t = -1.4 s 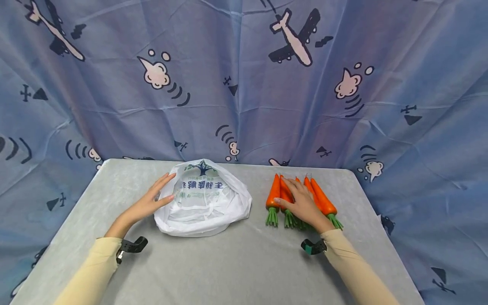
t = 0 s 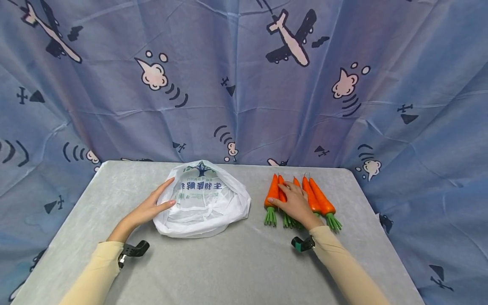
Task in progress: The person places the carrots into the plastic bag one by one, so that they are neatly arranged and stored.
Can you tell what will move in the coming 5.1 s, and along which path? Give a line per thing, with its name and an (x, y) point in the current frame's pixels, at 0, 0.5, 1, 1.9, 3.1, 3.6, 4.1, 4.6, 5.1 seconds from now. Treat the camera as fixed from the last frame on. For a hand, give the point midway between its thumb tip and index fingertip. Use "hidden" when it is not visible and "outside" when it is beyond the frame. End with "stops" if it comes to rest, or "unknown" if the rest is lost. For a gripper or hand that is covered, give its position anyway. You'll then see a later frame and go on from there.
orange carrot with green top: (271, 196) (269, 195) (267, 194) (265, 193) (267, 188) (263, 186) (257, 184) (249, 187) (240, 190)
right hand: (282, 191) (277, 190) (274, 189) (272, 192) (274, 185) (270, 183) (263, 184) (256, 185) (247, 188)

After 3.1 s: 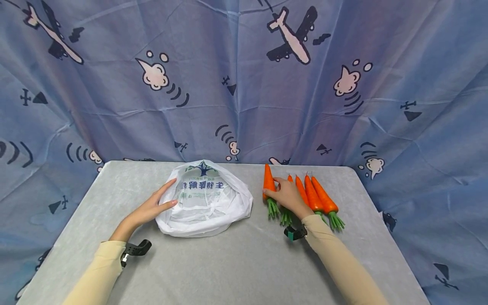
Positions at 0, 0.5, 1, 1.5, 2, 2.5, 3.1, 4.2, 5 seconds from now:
orange carrot with green top: (269, 187) (265, 185) (258, 183) (250, 186) (242, 189) (238, 189) (227, 191) (209, 196) (198, 193)
right hand: (276, 184) (272, 182) (265, 183) (257, 184) (249, 187) (244, 185) (234, 188) (216, 192) (206, 189)

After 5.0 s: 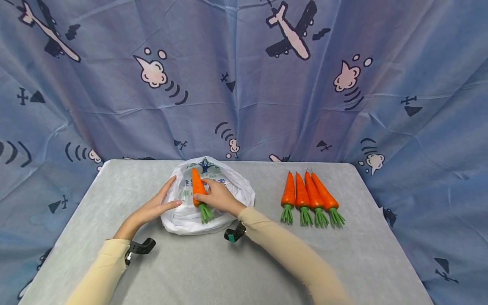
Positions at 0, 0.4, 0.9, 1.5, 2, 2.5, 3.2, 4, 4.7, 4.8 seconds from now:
orange carrot with green top: (198, 191) (194, 191) (188, 193) (185, 194) stops
right hand: (207, 187) (202, 187) (197, 188) (194, 190) stops

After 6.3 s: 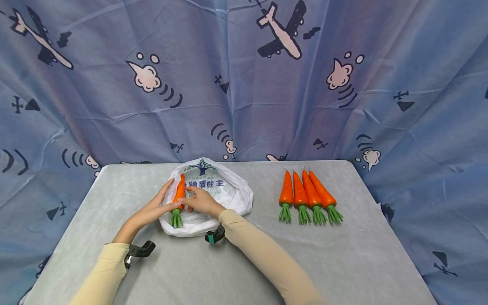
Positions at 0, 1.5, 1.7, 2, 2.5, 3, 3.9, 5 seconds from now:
right hand: (191, 194) (206, 185) (212, 181) (220, 177) (233, 174) (251, 174) (279, 175) (295, 183)

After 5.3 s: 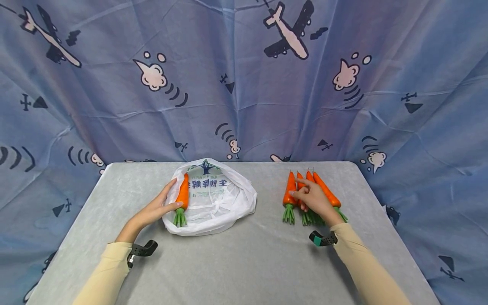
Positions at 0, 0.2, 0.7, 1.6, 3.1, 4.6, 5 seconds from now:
orange carrot with green top: (290, 195) (290, 194) (290, 194) (290, 194) (282, 193) (275, 193) (274, 193)
right hand: (300, 185) (299, 185) (299, 187) (299, 187) (289, 184) (283, 185) (283, 185)

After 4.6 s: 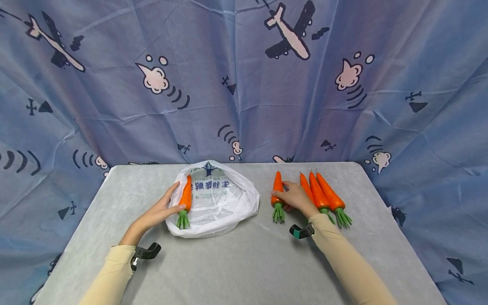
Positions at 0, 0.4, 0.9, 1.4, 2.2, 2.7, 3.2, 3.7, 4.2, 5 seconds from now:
orange carrot with green top: (278, 194) (277, 194) (276, 193) (274, 190) (260, 189) (248, 190) (235, 193) (225, 195) (217, 196) (210, 192)
right hand: (285, 186) (285, 186) (285, 186) (281, 182) (268, 182) (255, 184) (242, 187) (232, 188) (224, 190) (215, 187)

